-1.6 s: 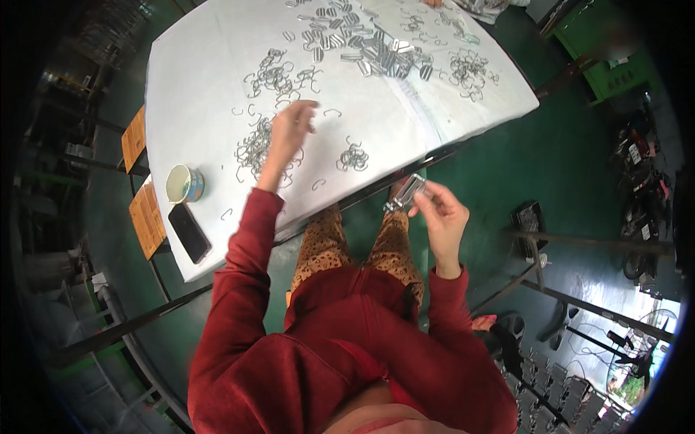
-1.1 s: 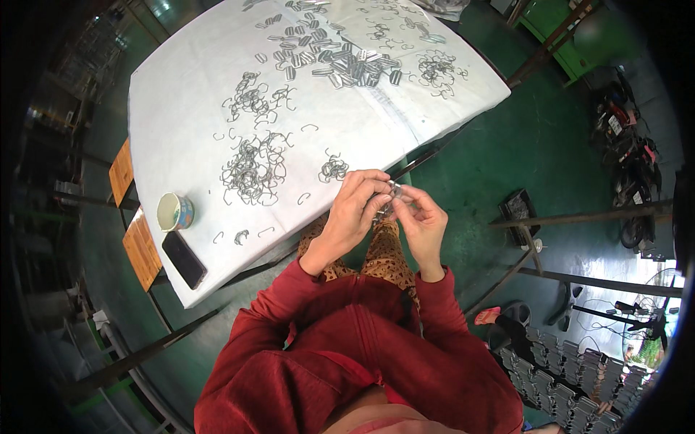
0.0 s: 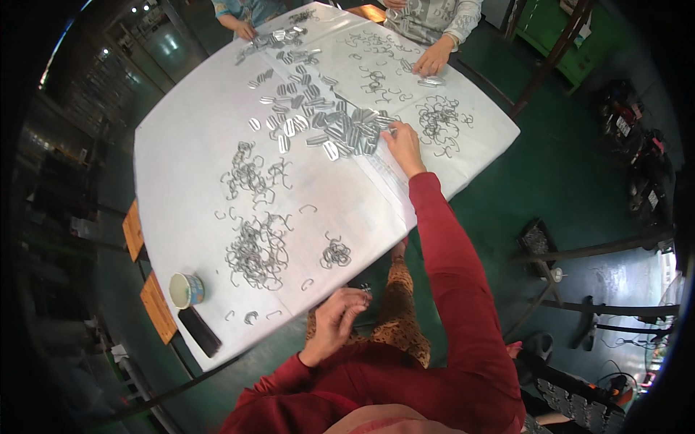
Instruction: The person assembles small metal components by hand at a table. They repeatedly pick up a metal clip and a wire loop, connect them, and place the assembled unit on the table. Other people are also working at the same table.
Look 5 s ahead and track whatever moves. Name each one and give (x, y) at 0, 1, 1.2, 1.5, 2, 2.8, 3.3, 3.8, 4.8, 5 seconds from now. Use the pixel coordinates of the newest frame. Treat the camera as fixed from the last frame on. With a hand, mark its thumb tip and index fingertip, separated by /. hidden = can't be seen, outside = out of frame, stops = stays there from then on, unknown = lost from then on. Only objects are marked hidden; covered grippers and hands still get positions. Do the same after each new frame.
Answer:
chain of linked metal clips and hooks: (364, 293) (384, 283) (379, 285) (367, 292) (371, 300) (378, 304) (375, 289) (387, 304) (382, 292) (384, 292)
slotted metal clip: hidden (391, 267) (389, 269) (391, 276) (389, 275) (386, 288) hidden hidden hidden hidden
slotted metal clip: hidden hidden hidden hidden hidden hidden hidden (370, 161) (397, 257) (389, 266)
left hand: (366, 307)/(365, 303) (382, 295)/(380, 288) (380, 298)/(377, 291) (266, 228)/(264, 226) (252, 207)/(256, 202) (380, 282)/(384, 278) (377, 296)/(378, 295) (387, 306)/(389, 303) (379, 297)/(381, 294) (380, 296)/(383, 293)
right hand: (391, 136)/(397, 128) (395, 275)/(400, 263) (395, 277)/(400, 265) (395, 283)/(400, 274) (395, 281)/(397, 270) (389, 292)/(394, 267) (381, 137)/(380, 133) (385, 167)/(380, 159) (395, 256)/(395, 244) (398, 265)/(393, 255)

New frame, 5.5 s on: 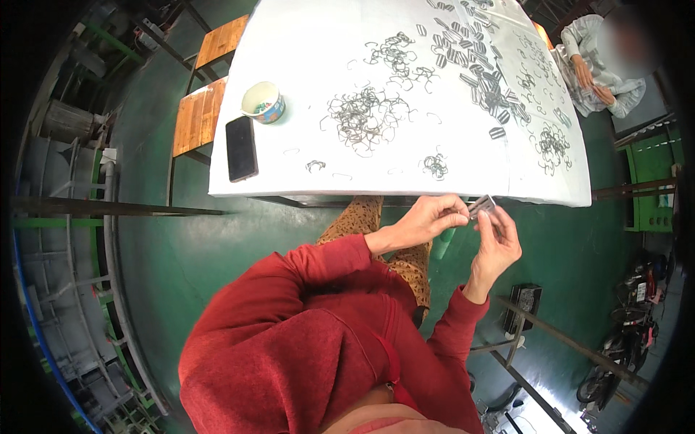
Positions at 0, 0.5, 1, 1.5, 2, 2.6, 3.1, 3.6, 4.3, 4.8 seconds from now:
chain of linked metal clips and hooks: (467, 215) (451, 212) (461, 218) (445, 213) (462, 223) (454, 227) (463, 229) (466, 229) stops
slotted metal clip: (481, 205) (481, 211) (484, 213) (480, 211) (481, 216) (472, 219) (493, 223) (501, 231) stops
left hand: (464, 221)/(463, 217) (387, 93)/(386, 91) (367, 63)/(363, 64) (397, 75)/(394, 75) (416, 98)/(415, 96) (475, 209)/(476, 207) (383, 156)/(389, 151) (408, 133)/(406, 120) (396, 79)/(394, 80) (409, 73)/(408, 74)
right hand: (482, 214)/(495, 203) (483, 217)/(493, 211) (485, 219)/(495, 213) (481, 219)/(492, 212) (483, 224)/(490, 216) (479, 225)/(486, 215) (500, 231)/(508, 222) (508, 239)/(516, 229) (509, 237)/(518, 228) (504, 235)/(512, 226)

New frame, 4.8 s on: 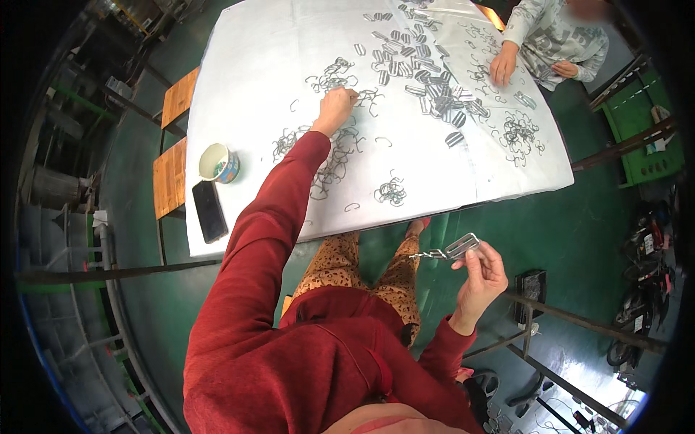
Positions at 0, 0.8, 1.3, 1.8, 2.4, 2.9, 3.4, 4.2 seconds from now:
chain of linked metal clips and hooks: (431, 255) (414, 254) (435, 246) (433, 239) (430, 245) (431, 249) (425, 256) (423, 255)
slotted metal clip: (462, 245) (444, 246) hidden hidden hidden hidden hidden hidden
curved wire hook: hidden (406, 197) (445, 235) (436, 235) (435, 241) (433, 245) (428, 252) (425, 249)
left hand: (354, 100)/(354, 100) (419, 204)/(421, 200) (431, 248)/(436, 242) (424, 247)/(426, 243) (421, 248)/(422, 248) (420, 256)/(422, 252) (416, 256)/(420, 256) (415, 260)/(416, 255)
right hand: (469, 251)/(477, 240) (452, 249)/(459, 241) (434, 251)/(450, 229) (456, 253)/(471, 231) (455, 253)/(466, 233) (453, 255)/(463, 236) (450, 257)/(459, 238) (446, 130)/(455, 128)

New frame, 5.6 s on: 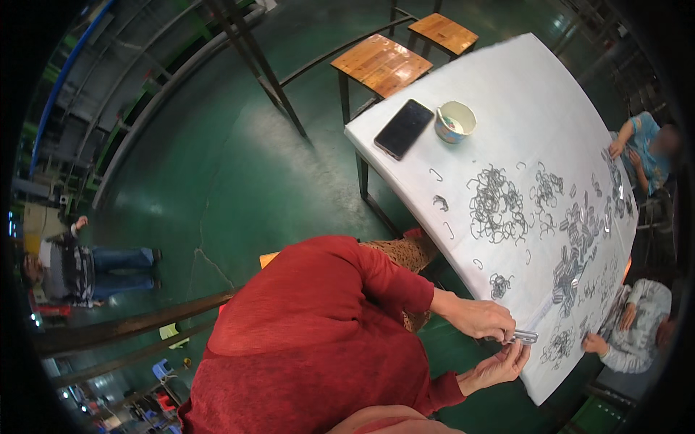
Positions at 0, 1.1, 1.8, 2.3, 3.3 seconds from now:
chain of linked metal clips and hooks: (508, 337) hidden (512, 315) (508, 326) (488, 348)
slotted metal clip: (523, 337) (529, 319) (526, 308) (523, 323) (539, 380)
left hand: (498, 340)/(502, 340) (496, 316)/(497, 316) (503, 320)/(506, 317) (499, 328)/(503, 327) (495, 320)/(514, 309)
right hand: (520, 341)/(526, 337) (524, 321)/(530, 319) (522, 314)/(530, 311) (516, 327)/(526, 324) (528, 383)/(543, 381)

